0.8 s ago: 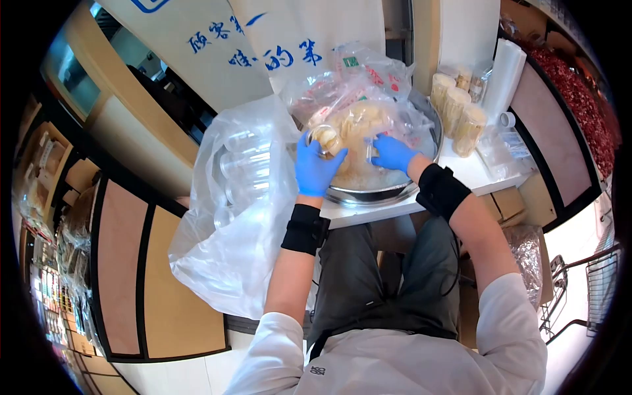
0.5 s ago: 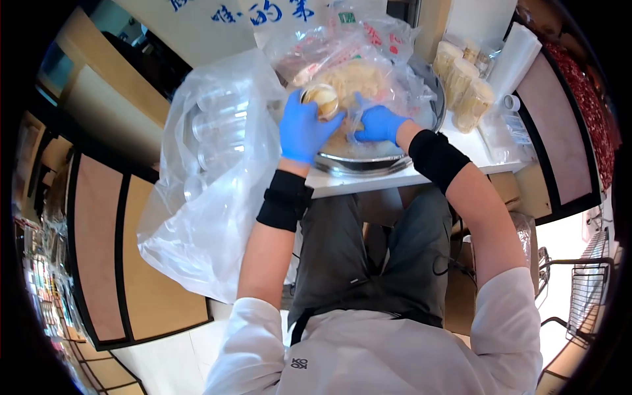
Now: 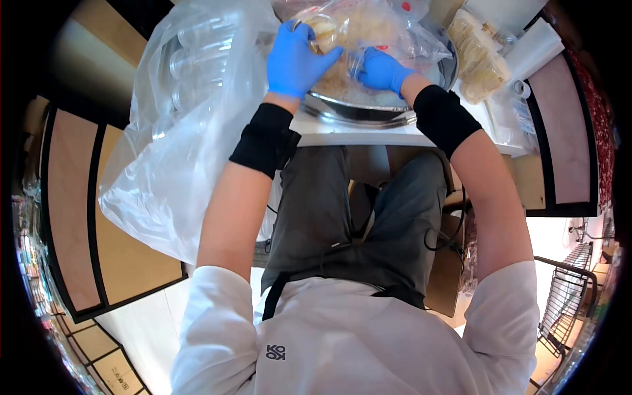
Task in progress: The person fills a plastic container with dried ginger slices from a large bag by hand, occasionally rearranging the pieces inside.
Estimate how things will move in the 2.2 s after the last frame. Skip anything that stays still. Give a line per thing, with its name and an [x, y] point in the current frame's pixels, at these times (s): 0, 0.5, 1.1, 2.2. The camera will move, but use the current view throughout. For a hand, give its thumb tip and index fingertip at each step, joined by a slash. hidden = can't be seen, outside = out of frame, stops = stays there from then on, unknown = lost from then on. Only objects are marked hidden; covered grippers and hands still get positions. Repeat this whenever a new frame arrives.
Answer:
clear plastic jar of ginger slices: [310, 42] [316, 45] [323, 47] [324, 44]
large clear bag of dried ginger slices: [363, 39] [357, 62] [364, 55] [365, 52]
right hand: [355, 67]/[353, 55] [364, 59]/[367, 54] [368, 64]/[374, 47] [369, 70]/[369, 59]

